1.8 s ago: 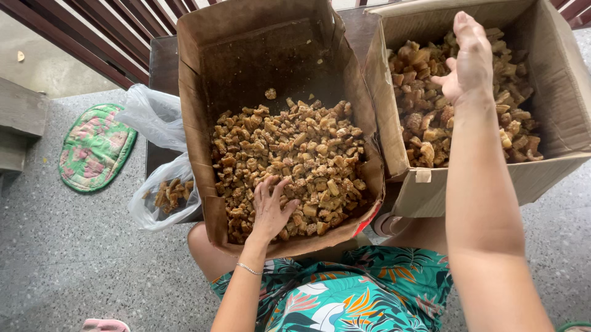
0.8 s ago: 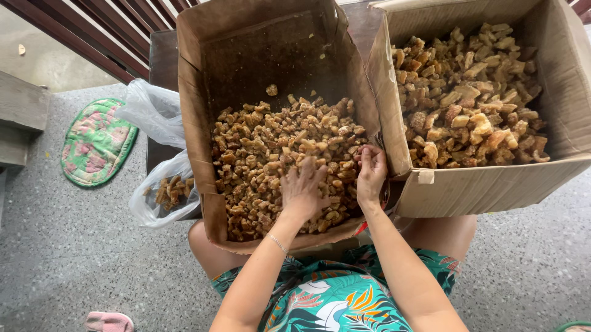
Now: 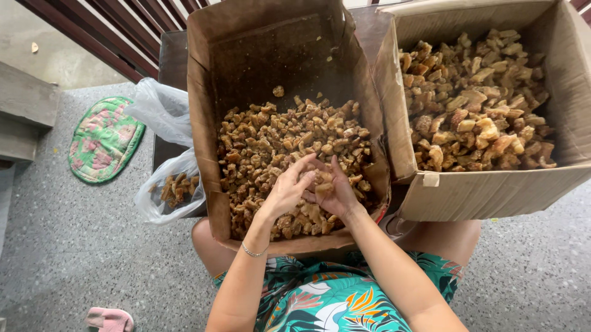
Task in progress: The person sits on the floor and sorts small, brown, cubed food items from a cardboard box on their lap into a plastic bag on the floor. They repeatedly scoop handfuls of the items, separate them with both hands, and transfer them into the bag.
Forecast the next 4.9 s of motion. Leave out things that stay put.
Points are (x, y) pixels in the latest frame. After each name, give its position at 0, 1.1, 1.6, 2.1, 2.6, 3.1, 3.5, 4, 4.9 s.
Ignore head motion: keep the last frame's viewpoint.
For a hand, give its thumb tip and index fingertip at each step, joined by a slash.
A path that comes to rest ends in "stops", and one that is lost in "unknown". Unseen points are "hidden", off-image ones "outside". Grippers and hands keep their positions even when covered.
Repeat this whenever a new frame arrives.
left hand: (313, 171)/(313, 155) (296, 168)/(299, 174) (295, 172)/(301, 171) (303, 176)/(299, 176) (297, 171)/(300, 165) (308, 166)/(314, 151) (301, 175)/(303, 171) (296, 170)/(300, 178) (307, 182)/(308, 165)
right hand: (335, 156)/(310, 159) (314, 175)/(307, 175) (313, 178)/(303, 174) (306, 180)/(299, 179) (332, 163)/(319, 162) (333, 163)/(320, 163) (334, 162)/(322, 160) (317, 172)/(307, 172) (341, 156)/(323, 158)

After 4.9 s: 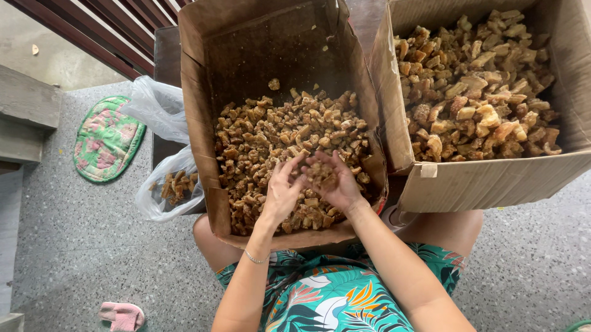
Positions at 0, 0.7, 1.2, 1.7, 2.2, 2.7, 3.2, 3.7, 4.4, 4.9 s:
handful of brown fried food cubes: (322, 176) (311, 186) (313, 185) (326, 181) (327, 173) (332, 171) (330, 172) (336, 171) (328, 174) (322, 176)
left hand: (303, 179)/(304, 161) (293, 179)/(299, 175) (302, 172)/(299, 170) (318, 178)/(321, 160) (286, 191)/(282, 172) (276, 175)/(281, 173) (296, 170)/(296, 159) (299, 208)/(296, 193) (289, 168)/(295, 165) (296, 162)/(305, 160)
right hand: (337, 152)/(318, 154) (317, 166)/(302, 168) (311, 170)/(304, 168) (330, 157)/(316, 156) (331, 162)/(323, 149) (343, 152)/(329, 148) (341, 152)/(326, 150) (346, 152)/(332, 149) (339, 152)/(322, 150) (334, 154)/(318, 153)

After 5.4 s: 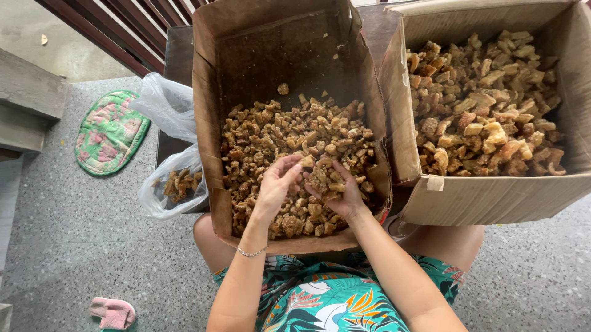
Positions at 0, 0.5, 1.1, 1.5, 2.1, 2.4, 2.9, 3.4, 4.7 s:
handful of brown fried food cubes: (326, 179) (327, 183) (331, 180) (504, 72) hidden hidden hidden hidden hidden
handful of brown fried food cubes: hidden hidden hidden hidden hidden hidden (313, 186) (327, 184) (328, 180)
left hand: (299, 166)/(302, 156) (312, 171)/(318, 152) (306, 221)/(287, 185) (305, 217)/(285, 183) (297, 236)/(281, 196) (294, 227)/(296, 201) (306, 177)/(306, 160) (307, 180)/(321, 167) (297, 183)/(295, 165)
right hand: (336, 161)/(320, 160) (336, 159)/(318, 159) (339, 161)/(322, 160) (540, 49)/(516, 44) (392, 105)/(399, 90) (321, 163)/(320, 159) (323, 163)/(301, 171) (344, 155)/(308, 158) (342, 157)/(323, 156)

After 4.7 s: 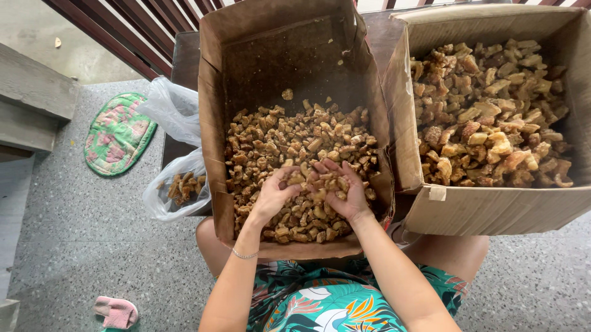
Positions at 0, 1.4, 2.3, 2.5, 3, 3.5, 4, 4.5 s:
left hand: (300, 187)/(299, 169) (287, 193)/(280, 176) (301, 222)/(292, 192) (301, 219)/(292, 189) (299, 221)/(290, 191) (300, 223)/(292, 193) (361, 131)/(353, 107) (348, 163)/(336, 140)
right hand: (346, 162)/(327, 160) (336, 168)/(320, 163) (477, 90)/(468, 88) (434, 94)/(439, 89) (425, 100)/(426, 95) (434, 96)/(435, 88) (357, 177)/(355, 166) (357, 173)/(364, 161)

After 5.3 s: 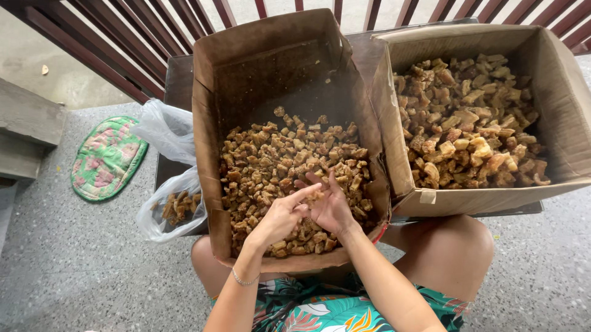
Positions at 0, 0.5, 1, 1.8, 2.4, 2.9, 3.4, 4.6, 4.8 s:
handful of brown fried food cubes: hidden hidden (318, 192) (309, 197) (317, 194) (330, 190) (320, 198) (335, 187) (348, 182)
left hand: (301, 209)/(315, 187) (315, 194)/(311, 181) (305, 193)/(310, 170) (297, 190)/(299, 185) (299, 195)/(299, 178) (297, 202)/(300, 193) (307, 191)/(309, 175) (297, 178)/(297, 166) (321, 210)/(319, 194)
right hand: (333, 174)/(308, 176) (332, 174)/(304, 175) (330, 173)/(307, 177) (312, 187)/(304, 181) (328, 177)/(312, 177) (343, 173)/(329, 169) (331, 172)/(311, 175) (353, 169)/(335, 168) (368, 168)/(353, 164)

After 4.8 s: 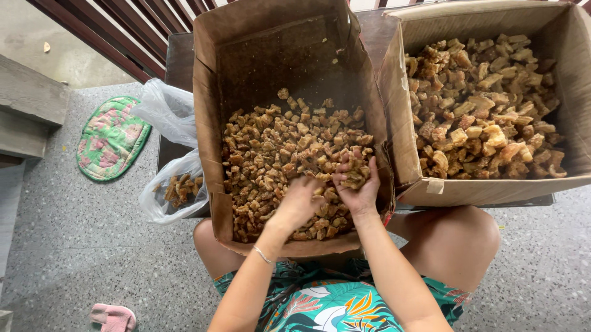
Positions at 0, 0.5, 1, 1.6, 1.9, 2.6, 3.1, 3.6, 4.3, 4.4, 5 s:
handful of brown fried food cubes: (353, 172) (348, 173) (330, 181) (332, 178) (336, 178) (469, 109) hidden hidden hidden hidden hidden
left hand: (323, 200)/(322, 183) (309, 204)/(306, 186) (319, 183)/(319, 160) (309, 196)/(306, 185) (296, 205)/(293, 185) (315, 214)/(313, 193) (307, 192)/(309, 174) (301, 183)/(318, 177) (307, 195)/(313, 184) (314, 200)/(315, 188) (178, 192)/(173, 187)
right hand: (374, 157)/(359, 152) (370, 157)/(350, 152) (351, 157)/(321, 160) (349, 159)/(331, 160) (349, 158)/(335, 161) (483, 87)/(517, 72) (330, 156)/(313, 158) (337, 160)/(306, 159) (339, 161)/(306, 161) (340, 162)/(306, 161) (329, 165)/(315, 166)

